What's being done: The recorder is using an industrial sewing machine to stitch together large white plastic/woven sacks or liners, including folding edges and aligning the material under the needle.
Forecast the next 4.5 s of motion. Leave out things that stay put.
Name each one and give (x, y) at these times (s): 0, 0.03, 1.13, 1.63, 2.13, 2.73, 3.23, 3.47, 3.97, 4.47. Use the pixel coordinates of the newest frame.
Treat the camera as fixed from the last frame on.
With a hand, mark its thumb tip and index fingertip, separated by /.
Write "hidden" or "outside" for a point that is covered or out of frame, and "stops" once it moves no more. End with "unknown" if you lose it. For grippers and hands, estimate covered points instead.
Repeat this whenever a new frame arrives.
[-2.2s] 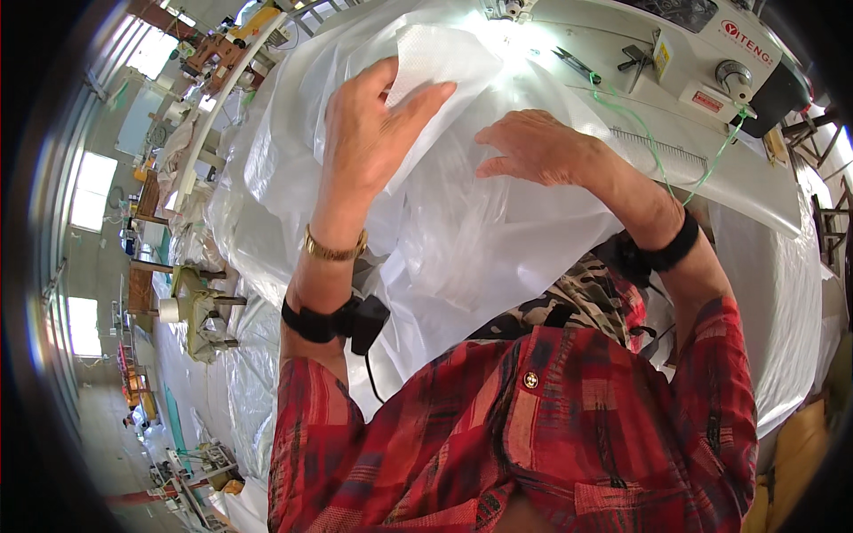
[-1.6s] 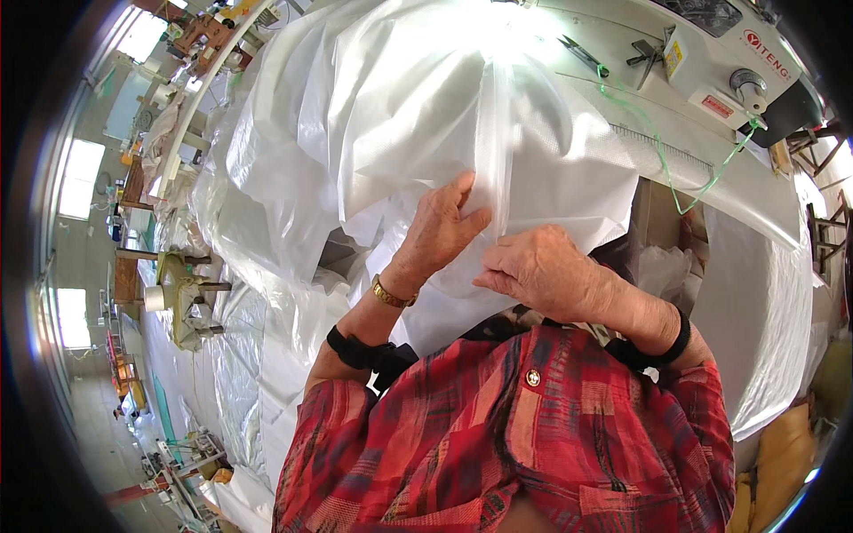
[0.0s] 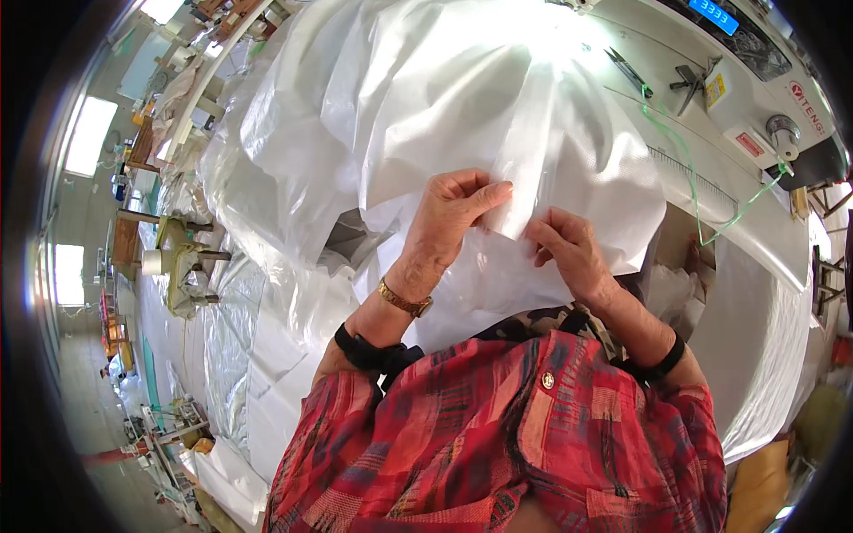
large white woven sack with clear plastic liner: (460, 147) (458, 146) (454, 130) (459, 122) (450, 121) (404, 128) (410, 135) (431, 114) (391, 80) (387, 128)
left hand: (508, 185)/(506, 198) (506, 183)/(505, 198) (522, 179)/(495, 192) (528, 175)/(494, 187) (528, 174)/(496, 185) (525, 182)/(524, 189) (496, 177)/(489, 187) (450, 138)/(446, 145) (431, 182)/(442, 177) (461, 197)/(461, 204)
right hand: (528, 221)/(526, 240) (528, 220)/(526, 239) (643, 225)/(643, 237) (640, 213)/(659, 235) (631, 240)/(650, 249) (514, 258)/(526, 249) (489, 260)/(504, 237) (524, 184)/(551, 141) (377, 193)/(367, 180) (496, 184)/(487, 170)

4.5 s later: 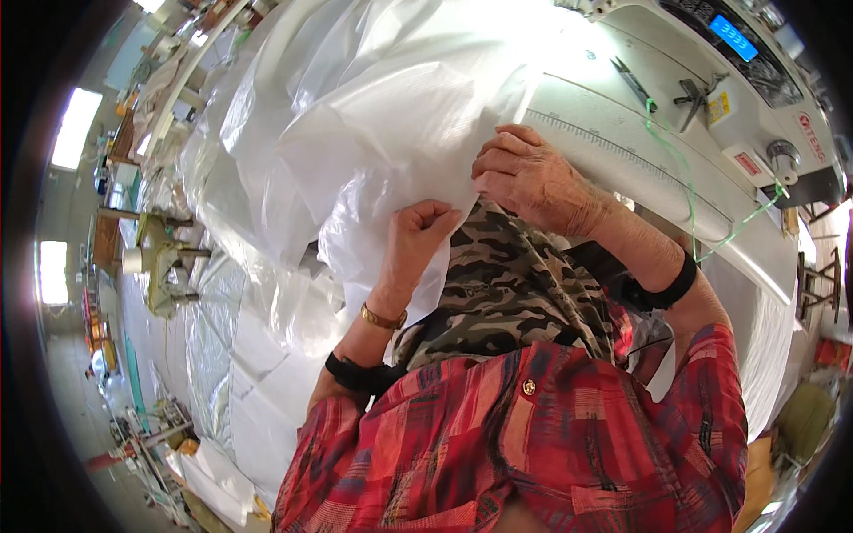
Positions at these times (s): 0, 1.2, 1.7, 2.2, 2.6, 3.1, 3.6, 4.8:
large white woven sack with clear plastic liner: (380, 140) (359, 157) (358, 144) (357, 142) (360, 142) (402, 106) (397, 83) (419, 69)
left hand: (456, 213)/(455, 220) (452, 239)/(453, 192) (463, 230)/(467, 185) (459, 219)/(473, 193) (458, 220)/(469, 199) (485, 236)/(501, 218) (511, 152)/(507, 149) (533, 88)/(548, 53)
right hand: (494, 203)/(485, 189) (467, 227)/(466, 215) (470, 190)/(475, 177) (492, 175)/(511, 152) (514, 141)/(524, 115) (523, 88)/(547, 67) (528, 93)/(546, 67) (555, 85)/(546, 75)

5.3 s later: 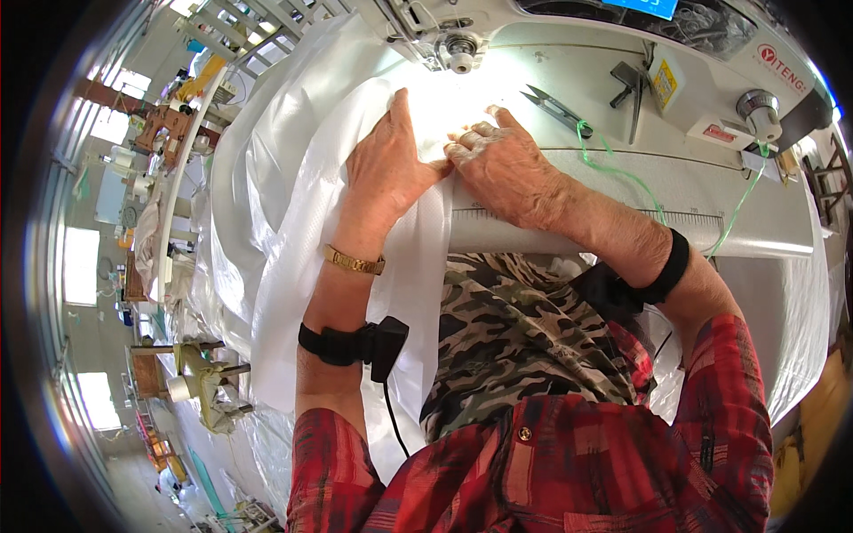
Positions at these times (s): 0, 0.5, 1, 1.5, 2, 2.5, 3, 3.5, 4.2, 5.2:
large white woven sack with clear plastic liner: (317, 213) (310, 212) (304, 206) (306, 213) (285, 208) (303, 213) (302, 213) (326, 243) (328, 300) (340, 307)
left hand: (450, 159)/(398, 84) (455, 142)/(389, 85) (459, 131)/(405, 66) (455, 122)/(397, 75) (345, 277)/(333, 180) (288, 155)/(266, 148) (285, 171)/(286, 165) (250, 243)/(250, 245) (299, 329)/(273, 292) (297, 282)/(312, 240)
right hand: (475, 172)/(467, 154) (470, 161)/(459, 134) (465, 157)/(444, 123) (471, 150)/(452, 117) (483, 159)/(462, 121) (486, 162)/(462, 121) (480, 150)/(455, 124) (474, 120)/(465, 116) (431, 231)/(412, 190) (446, 353)/(428, 340)

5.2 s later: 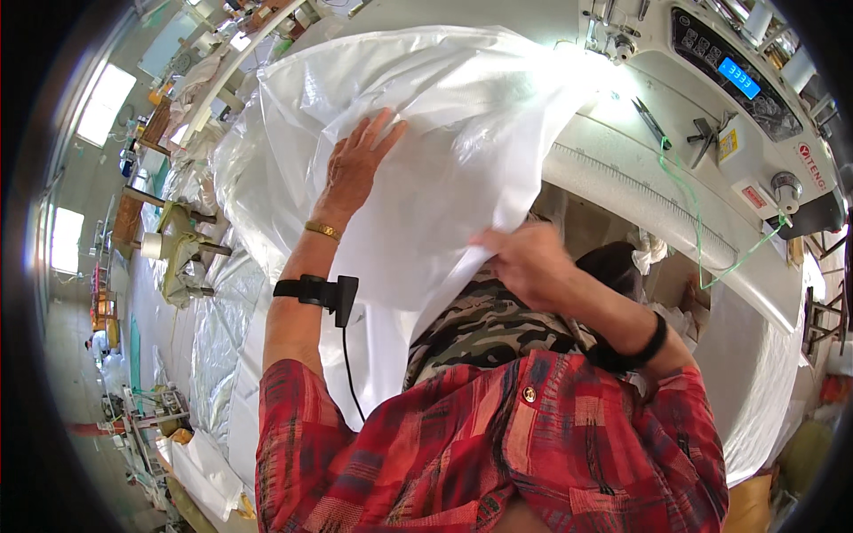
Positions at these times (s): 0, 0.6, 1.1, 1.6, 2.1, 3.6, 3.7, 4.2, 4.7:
large white woven sack with clear plastic liner: (407, 187) (439, 193) (451, 186) (451, 190) (465, 173) (415, 147) (422, 152) (425, 160) (426, 149)
left hand: (364, 156)/(403, 123) (486, 237)/(496, 220) (429, 204)/(426, 200) (468, 235)/(463, 232) (465, 213)/(460, 201) (390, 225)/(401, 200) (407, 206)/(418, 183) (346, 63)/(413, 44) (473, 217)/(467, 212)
right hand: (492, 264)/(482, 245) (578, 334)/(576, 329) (589, 334)/(582, 326) (588, 346)/(579, 329) (576, 345)/(568, 330) (543, 164)/(537, 134) (563, 132)/(557, 115) (551, 86)/(548, 94) (473, 246)/(460, 256)

